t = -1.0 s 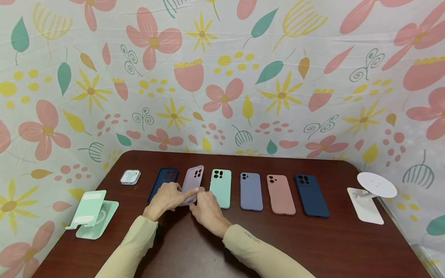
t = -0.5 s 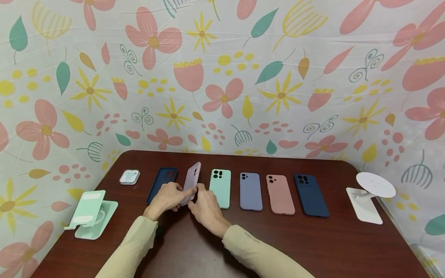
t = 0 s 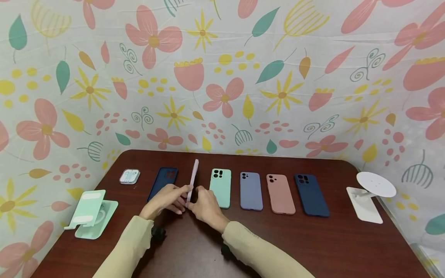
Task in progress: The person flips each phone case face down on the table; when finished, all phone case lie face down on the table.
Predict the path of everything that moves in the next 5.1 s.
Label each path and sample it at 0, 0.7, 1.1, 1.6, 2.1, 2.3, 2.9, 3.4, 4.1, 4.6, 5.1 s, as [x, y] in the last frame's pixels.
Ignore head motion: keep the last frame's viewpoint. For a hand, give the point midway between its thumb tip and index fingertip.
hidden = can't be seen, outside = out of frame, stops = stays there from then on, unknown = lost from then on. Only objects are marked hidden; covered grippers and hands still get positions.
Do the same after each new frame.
left hand: [197, 193] [190, 182] [187, 184] [188, 194] [189, 198] [189, 198] [189, 198] [183, 194] [158, 194] stops
right hand: [199, 196] [196, 199] [197, 201] [202, 202] [203, 202] [203, 202] [204, 203] [199, 198] [179, 199] [172, 202] [171, 204]

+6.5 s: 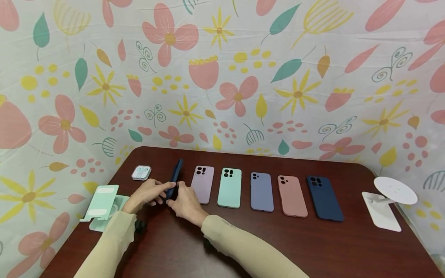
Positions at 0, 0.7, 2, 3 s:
left hand: [178, 188] [175, 181] [166, 188] unknown
right hand: [179, 192] [176, 201] [180, 199] unknown

